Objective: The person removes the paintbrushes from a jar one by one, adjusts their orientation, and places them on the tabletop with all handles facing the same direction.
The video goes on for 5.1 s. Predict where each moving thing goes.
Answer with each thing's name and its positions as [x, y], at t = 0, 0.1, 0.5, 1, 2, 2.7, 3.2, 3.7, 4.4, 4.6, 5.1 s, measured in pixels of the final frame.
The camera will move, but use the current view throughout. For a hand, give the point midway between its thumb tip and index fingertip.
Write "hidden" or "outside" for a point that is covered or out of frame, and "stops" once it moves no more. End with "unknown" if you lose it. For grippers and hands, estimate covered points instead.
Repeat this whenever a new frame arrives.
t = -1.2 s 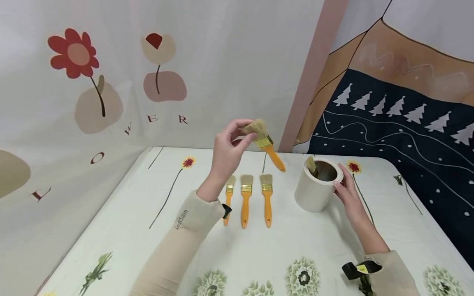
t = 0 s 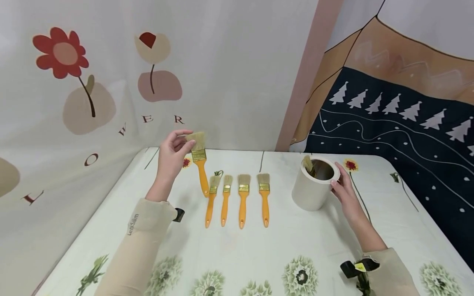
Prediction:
wide orange-handled paintbrush: [200, 160] [201, 164] [200, 167] [195, 176] [196, 188] [196, 195] [193, 199] stops
left hand: [186, 137] [186, 139] [182, 146] [181, 153] [188, 165] [191, 174] [189, 173] [187, 168] [193, 163] [196, 161] [207, 159]

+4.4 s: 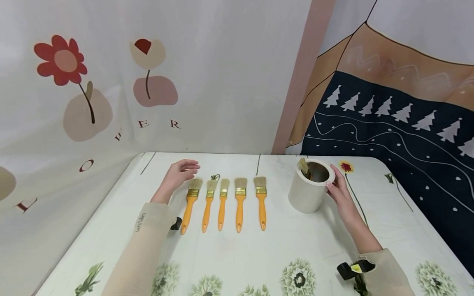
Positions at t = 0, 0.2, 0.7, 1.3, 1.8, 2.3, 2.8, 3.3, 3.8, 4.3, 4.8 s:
left hand: [190, 166] [193, 165] [203, 162] [219, 160] [231, 160] [243, 161] [260, 162] [280, 164] [293, 164] [297, 167] [300, 171]

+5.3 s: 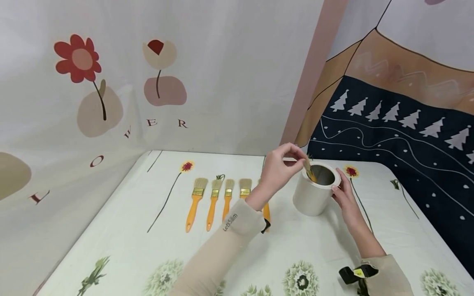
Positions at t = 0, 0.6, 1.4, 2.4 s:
narrow orange-handled paintbrush: [310, 173] [275, 155] [193, 181] [172, 195]
left hand: [298, 159] [256, 138] [178, 159] [169, 170]

